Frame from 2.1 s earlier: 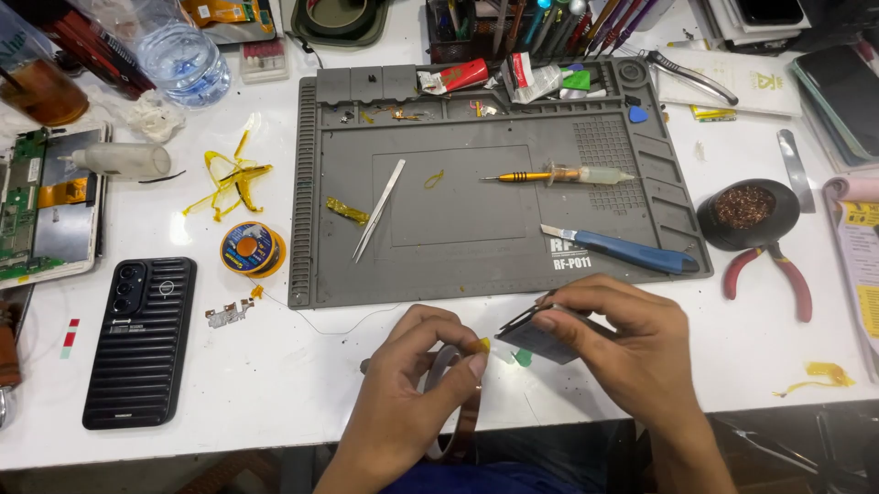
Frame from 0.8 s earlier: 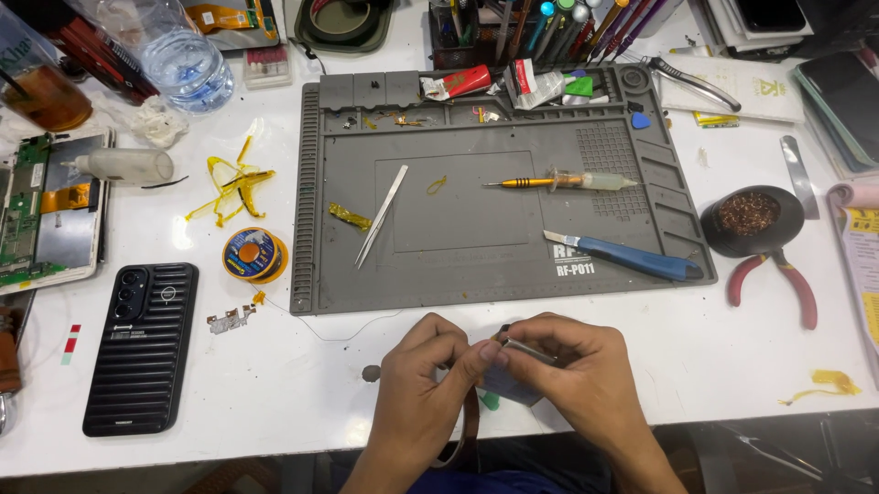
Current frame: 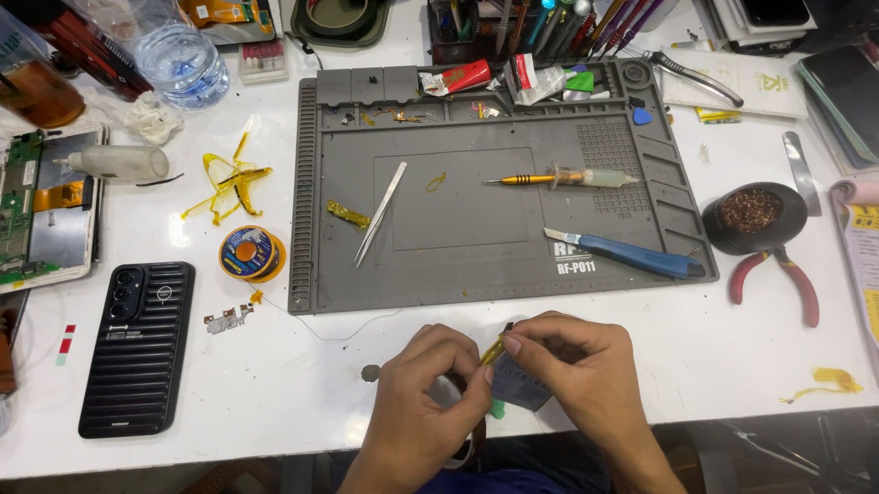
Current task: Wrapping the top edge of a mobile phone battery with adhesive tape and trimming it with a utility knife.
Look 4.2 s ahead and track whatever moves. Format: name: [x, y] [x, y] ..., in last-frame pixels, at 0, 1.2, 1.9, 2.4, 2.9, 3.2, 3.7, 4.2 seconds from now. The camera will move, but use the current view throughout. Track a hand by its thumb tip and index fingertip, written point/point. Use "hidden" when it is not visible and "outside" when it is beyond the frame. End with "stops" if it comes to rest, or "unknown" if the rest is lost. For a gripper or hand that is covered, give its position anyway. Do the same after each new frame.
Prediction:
silver phone battery: [522, 373] [528, 374] [536, 366] [546, 360] [547, 357] [547, 359] stops
roll of amber adhesive tape: [460, 419] [480, 418] [491, 414] [510, 436] [490, 443] [485, 444] [506, 416] [500, 441]
left hand: [488, 370]/[472, 396] [492, 393]/[476, 372] [488, 422]/[486, 383] [494, 390]/[503, 362] [475, 361]/[506, 385] [502, 397]/[482, 399] [513, 367]/[529, 373] [513, 365]/[542, 375]
right hand: [506, 344]/[502, 344] [520, 350]/[531, 345] [530, 341]/[539, 338] [550, 327]/[558, 324] [537, 330]/[548, 330] [531, 336]/[541, 337] stops

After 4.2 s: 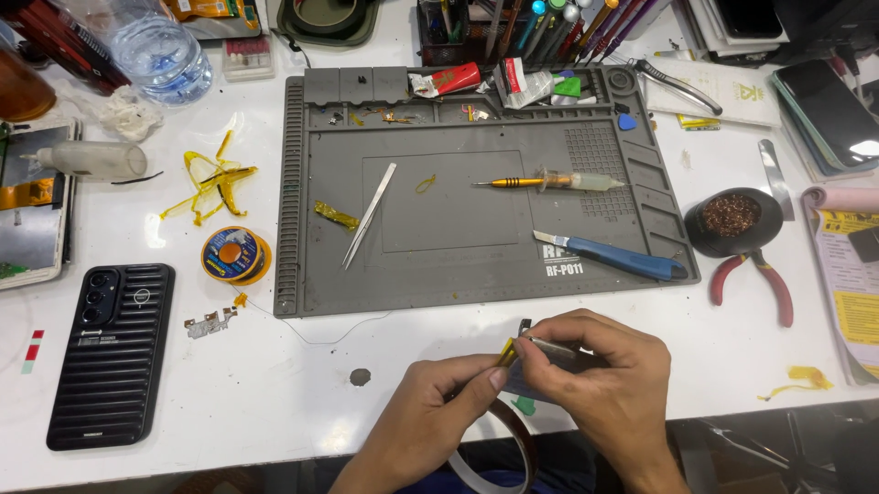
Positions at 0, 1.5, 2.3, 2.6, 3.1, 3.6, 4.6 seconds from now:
silver phone battery: [538, 369] [551, 356] stops
roll of amber adhesive tape: [492, 447] [487, 430] [480, 435] [480, 440] [484, 432] [492, 435] [494, 433]
left hand: [504, 370]/[532, 380] [496, 375]/[516, 349] [491, 374]/[510, 355] [491, 377]/[507, 363] [491, 372]/[495, 367] [494, 352]/[500, 353] [503, 374]/[502, 359]
right hand: [524, 344]/[530, 345] [516, 330]/[533, 340] [510, 331]/[524, 339] [507, 336]/[521, 341] [508, 337]/[526, 340] [502, 346]/[525, 338] [497, 373]/[511, 335]

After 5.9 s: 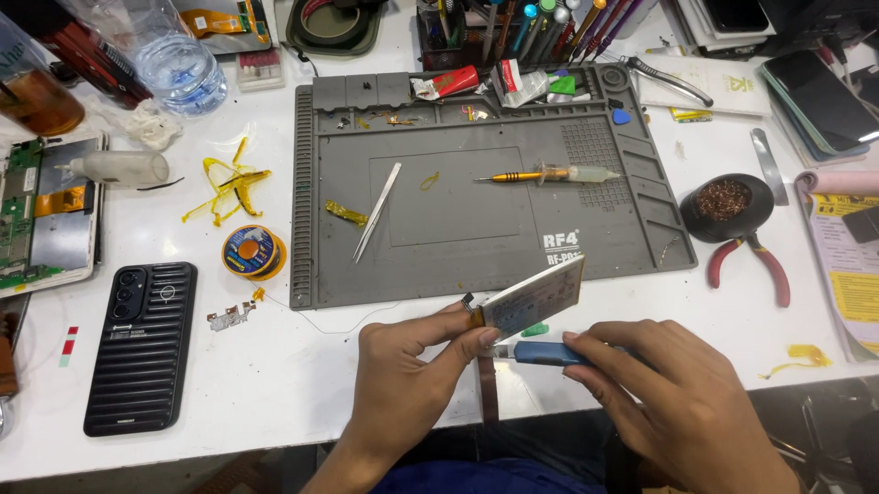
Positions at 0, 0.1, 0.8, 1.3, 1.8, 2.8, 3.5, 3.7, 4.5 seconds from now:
silver phone battery: [532, 298] [531, 299] [530, 274] [487, 297] [506, 319] [543, 374] [550, 382] [548, 380] [536, 389]
roll of amber adhesive tape: [488, 391] [532, 268] stops
blue utility knife: [563, 354] [600, 325] [642, 292] stops
left hand: [492, 331]/[498, 335] [486, 329]/[490, 305] [489, 299]/[490, 288] [449, 323]/[456, 314] [459, 339]/[461, 339] [457, 377]/[457, 399] [512, 362]/[524, 359] [512, 376]/[520, 364] [520, 383]/[517, 383]
right hand: [570, 372]/[570, 337] [605, 335]/[608, 310] [560, 263]/[568, 223] outside/[499, 478] [631, 275]/[604, 220] [537, 373]/[535, 359] [525, 380]/[524, 366] [520, 382]/[519, 365] [510, 396]/[506, 389]

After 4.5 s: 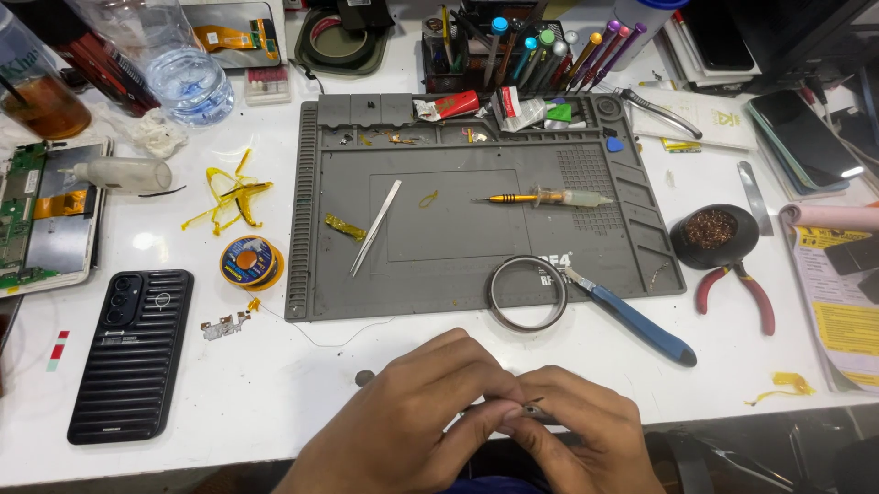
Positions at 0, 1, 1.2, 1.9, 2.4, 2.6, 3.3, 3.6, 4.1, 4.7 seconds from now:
left hand: [514, 404]/[511, 404] [508, 396]/[522, 397] [500, 389]/[496, 406] [502, 402]/[500, 409] [488, 389]/[493, 399] [485, 399]/[485, 367] [518, 409]/[513, 403] [512, 419]/[513, 406] [496, 391]/[502, 393] [493, 403]/[498, 393]
right hand: [503, 416]/[499, 409] [504, 409]/[494, 406] [498, 415]/[497, 409] [542, 415]/[548, 391] [537, 402]/[545, 382] [538, 404]/[540, 386] [515, 415]/[524, 406] [518, 419]/[519, 406] [503, 410]/[514, 363] [502, 416]/[505, 367]

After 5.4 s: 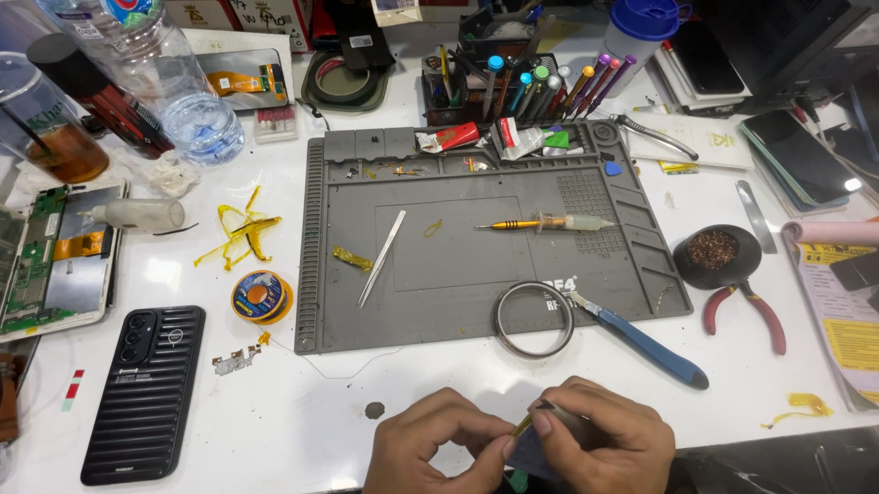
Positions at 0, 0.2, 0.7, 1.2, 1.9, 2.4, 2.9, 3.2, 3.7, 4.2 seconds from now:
silver phone battery: [538, 445] [547, 438] [562, 434] [547, 395] [517, 409] [489, 425] [397, 398] [437, 373] [443, 376] [451, 363]
roll of amber adhesive tape: [534, 318] [534, 318] [534, 318] [534, 318] [534, 318] [534, 318] [530, 329] [542, 372] [598, 388] [594, 355]
left hand: [511, 442]/[514, 433] [505, 453]/[513, 432] [540, 466]/[528, 431] [502, 402]/[501, 409] [495, 398]/[492, 380] [500, 428]/[496, 392] [389, 389]/[365, 364] [431, 380]/[463, 360] [435, 371]/[445, 345] [448, 357]/[438, 335]
right hand: [531, 408]/[538, 409] [558, 396]/[554, 400] [572, 393]/[568, 408] [532, 414]/[595, 315] [526, 402]/[509, 392] [534, 387]/[530, 377] [531, 380]/[531, 364] [568, 430]/[544, 412] [644, 379]/[645, 395] [637, 357]/[634, 363]

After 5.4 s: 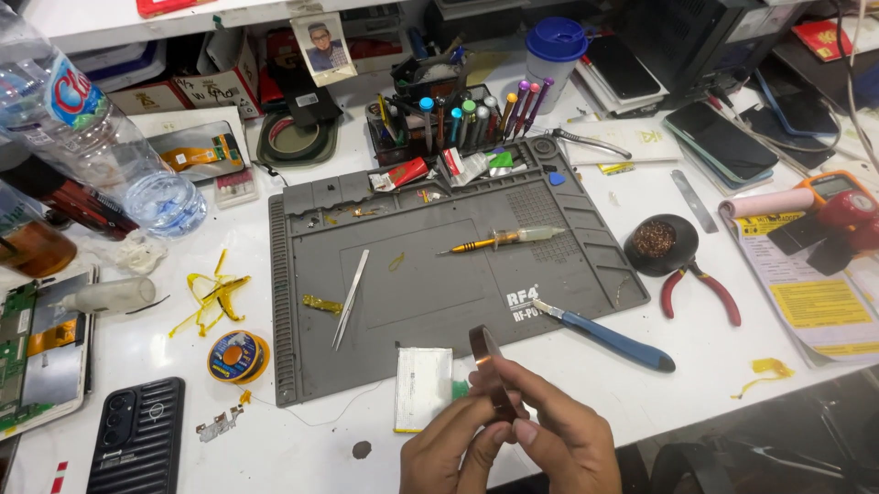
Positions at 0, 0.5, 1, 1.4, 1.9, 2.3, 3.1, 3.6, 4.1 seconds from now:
roll of amber adhesive tape: [494, 377] [510, 362] [519, 362] [524, 364] [516, 350] [529, 363] [519, 370] [508, 404] [517, 412]
left hand: [506, 425]/[520, 403] [502, 414]/[489, 390] [490, 407]/[485, 406] [493, 421]/[490, 405] [483, 400]/[479, 395] [481, 406]/[485, 403] [482, 398]/[513, 390] [477, 390]/[518, 374] [494, 390]/[528, 392]
right hand: [516, 423]/[491, 361] [502, 425]/[504, 385] [499, 424]/[499, 391] [513, 420]/[494, 390] [495, 406]/[492, 378] [500, 415]/[499, 386] [512, 434]/[517, 398] [529, 437]/[506, 460] [535, 441]/[541, 490]

